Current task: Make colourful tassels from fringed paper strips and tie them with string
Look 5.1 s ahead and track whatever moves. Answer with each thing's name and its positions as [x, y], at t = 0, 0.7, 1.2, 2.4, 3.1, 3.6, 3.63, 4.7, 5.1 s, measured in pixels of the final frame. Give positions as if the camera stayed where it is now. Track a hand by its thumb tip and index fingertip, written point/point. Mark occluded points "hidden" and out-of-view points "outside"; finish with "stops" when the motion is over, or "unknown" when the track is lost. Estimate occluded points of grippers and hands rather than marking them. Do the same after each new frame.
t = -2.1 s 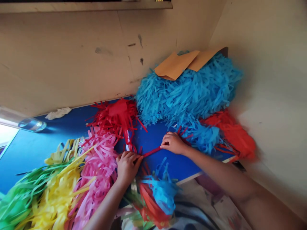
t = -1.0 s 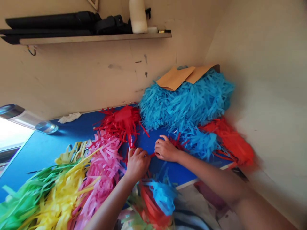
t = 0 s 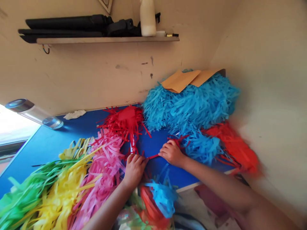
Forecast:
red fringed paper tassel: [153, 157] [154, 156] [152, 157] [143, 155] [148, 153] [140, 148] [140, 148] [123, 165] [133, 168]
left hand: [144, 161]/[149, 159] [145, 157]/[144, 159] [148, 159]/[153, 159] [138, 150]/[140, 149] [145, 152]/[145, 156] [139, 147]/[141, 142] [139, 147]/[141, 142] [111, 143]/[116, 146] [135, 148]/[137, 147]
right hand: [159, 153]/[159, 155] [163, 153]/[165, 153] [157, 155]/[157, 154] [141, 150]/[145, 149] [150, 150]/[148, 153] [145, 149]/[137, 139] [145, 150]/[137, 139] [147, 134]/[145, 134] [146, 136]/[145, 137]

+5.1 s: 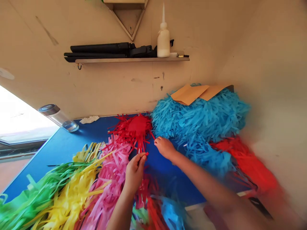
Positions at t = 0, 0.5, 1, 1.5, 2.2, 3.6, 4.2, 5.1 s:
red fringed paper tassel: [143, 176] [153, 177] [157, 180] [159, 183] [159, 183] [148, 177] [153, 186] [146, 190]
white string: hidden hidden hidden hidden hidden hidden [191, 192] [215, 184]
left hand: [146, 155]/[147, 155] [159, 163]/[159, 164] [163, 167]/[163, 169] [165, 171]/[166, 171] [166, 171]/[167, 171] [156, 162]/[150, 162] [169, 168]/[165, 168] [168, 179]/[169, 181]
right hand: [156, 144]/[154, 145] [163, 164]/[162, 160] [168, 168]/[168, 164] [170, 169]/[169, 167] [170, 168]/[169, 170] [201, 207]/[207, 221] [195, 192]/[187, 193] outside/[303, 164]

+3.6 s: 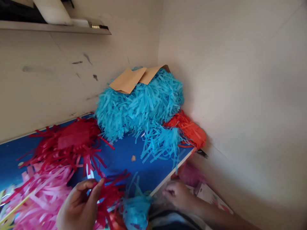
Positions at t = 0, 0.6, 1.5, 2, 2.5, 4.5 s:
red fringed paper tassel: [108, 195] [113, 204] [104, 215] [105, 217] [111, 213] outside
white string: hidden [146, 190] [162, 171] [117, 169] [117, 170] hidden
bunch of blue, orange and green tassels: [132, 212] [132, 212] outside outside outside outside
left hand: [100, 181]/[94, 185] [114, 181]/[115, 180] [121, 190]/[125, 190] [87, 206]/[88, 203] [96, 200]/[97, 197] [67, 206]/[75, 197]
right hand: [162, 191]/[168, 200] [149, 187]/[144, 191] [213, 121]/[209, 125] [105, 196]/[95, 196] [106, 187]/[105, 187] unknown

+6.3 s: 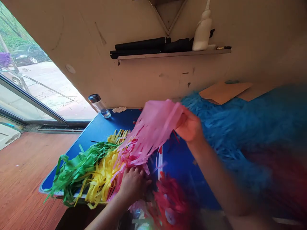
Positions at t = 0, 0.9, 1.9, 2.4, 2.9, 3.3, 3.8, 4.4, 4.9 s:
pink fringed paper tassel: [156, 125] [193, 147] [174, 142] [147, 134] [181, 145] [183, 154] [177, 157] stops
right hand: [180, 106]/[176, 104] [216, 144]/[212, 143] [189, 170]/[183, 160] [141, 152]/[136, 147] [206, 142]/[202, 138] [201, 171]/[197, 163] [185, 155]/[185, 155] [186, 154]/[186, 155] [185, 153]/[187, 155]

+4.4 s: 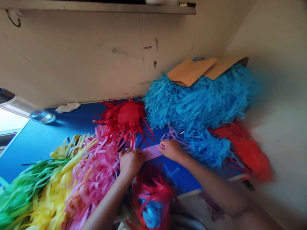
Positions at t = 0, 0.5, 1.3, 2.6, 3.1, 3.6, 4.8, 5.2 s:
left hand: [143, 152]/[140, 154] [143, 152]/[141, 151] [147, 156]/[148, 156] [143, 153]/[140, 158] [143, 157]/[148, 157] [149, 157]/[148, 155] [140, 151]/[140, 153] [148, 153]/[149, 153]
right hand: [160, 147]/[160, 147] [159, 146]/[161, 147] [157, 152]/[158, 152] [160, 148]/[164, 149] [158, 154]/[158, 154] [156, 152]/[157, 152] [160, 145]/[161, 145] [154, 148]/[156, 148]

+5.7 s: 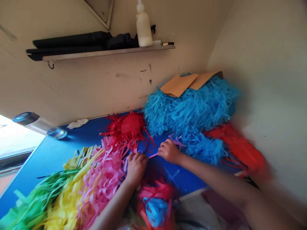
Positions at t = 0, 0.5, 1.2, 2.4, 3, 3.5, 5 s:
pink fringed paper tassel: [153, 156] [154, 156] [152, 156] [140, 166] [133, 176] [140, 171] [159, 174]
left hand: [147, 159]/[150, 160] [146, 157]/[145, 159] [150, 156]/[151, 158] [137, 157]/[138, 155] [133, 159]/[133, 163] [141, 155]/[141, 159] [158, 162]/[158, 164]
right hand: [158, 153]/[158, 155] [162, 152]/[163, 152] [154, 154]/[157, 156] [136, 153]/[138, 153] [147, 137]/[147, 139] [145, 149]/[145, 151] [162, 159]/[163, 160]

